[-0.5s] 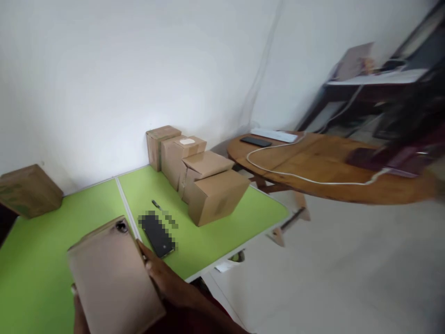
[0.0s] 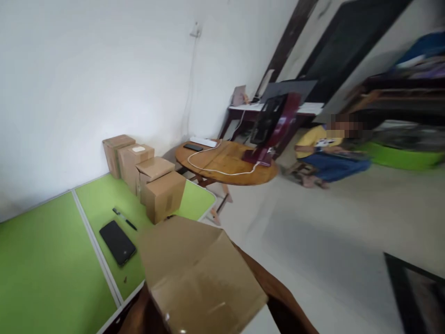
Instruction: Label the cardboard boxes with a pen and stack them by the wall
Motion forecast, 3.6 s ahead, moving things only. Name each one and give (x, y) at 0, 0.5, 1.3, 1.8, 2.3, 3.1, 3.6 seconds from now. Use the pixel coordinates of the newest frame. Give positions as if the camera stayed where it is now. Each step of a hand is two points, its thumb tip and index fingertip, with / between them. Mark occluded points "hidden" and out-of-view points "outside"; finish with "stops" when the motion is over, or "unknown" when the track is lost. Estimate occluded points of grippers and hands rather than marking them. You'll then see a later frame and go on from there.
plain cardboard box with a punctured corner: (140, 243) (184, 202) hidden hidden hidden (184, 209) (184, 209)
cardboard box with green print: hidden hidden outside outside outside (6, 268) outside

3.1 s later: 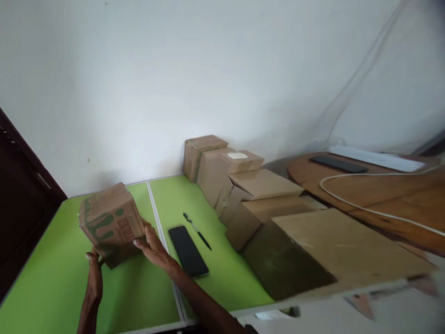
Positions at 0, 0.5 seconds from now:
cardboard box with green print: (113, 224) (121, 251)
left hand: (84, 250)/(102, 233) (56, 330)/(81, 255)
right hand: (129, 239)/(134, 215) (169, 251)/(146, 220)

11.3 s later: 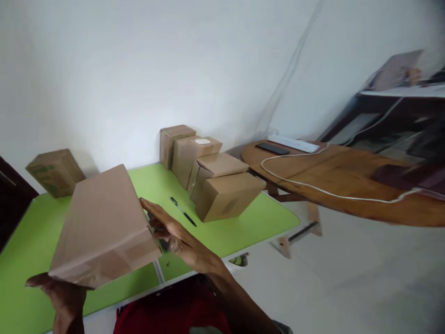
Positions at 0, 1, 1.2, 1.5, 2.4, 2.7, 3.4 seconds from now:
plain cardboard box with a punctured corner: (106, 227) (121, 242) (112, 248) (102, 255) (135, 273) (133, 266) (136, 264)
left hand: (31, 269)/(73, 224) (77, 238)/(77, 238) unknown
right hand: (169, 240)/(137, 199) (137, 242)/(133, 213) (138, 242)/(125, 210) (133, 245)/(123, 208) (133, 241)/(138, 210) (138, 241)/(142, 211) (177, 208)/(181, 207)

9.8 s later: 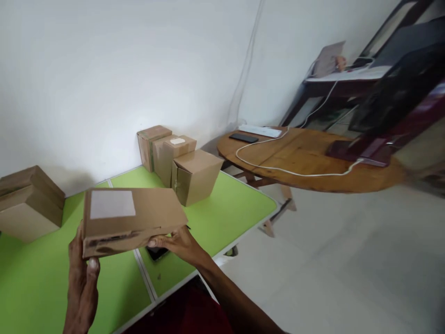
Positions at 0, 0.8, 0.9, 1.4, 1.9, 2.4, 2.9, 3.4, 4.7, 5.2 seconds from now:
black smartphone: (157, 250) (157, 250) (157, 250) (157, 250) (157, 250) (157, 250) (157, 250) (157, 250) hidden (134, 250)
black and clear pen: (173, 215) (173, 215) (173, 215) (173, 215) (168, 214) (161, 261) (154, 271) (153, 245) (175, 221) (175, 221)
flat cardboard box with a white label and round hole: (132, 221) (122, 294) (120, 300) (114, 301) (122, 290) (138, 296) (138, 297) (137, 301) hidden (112, 274)
left hand: (92, 257)/(87, 232) (104, 266)/(100, 256) (101, 262)/(99, 259) (95, 269)/(87, 266) (103, 278)/(97, 276) (121, 279)/(114, 268) stops
right hand: (143, 242)/(141, 218) (123, 252)/(123, 241) (114, 256)/(119, 240) (92, 280)/(112, 244) (167, 219)/(169, 214) (142, 256)/(138, 255) (133, 276)/(129, 280) (130, 251)/(130, 253) unknown

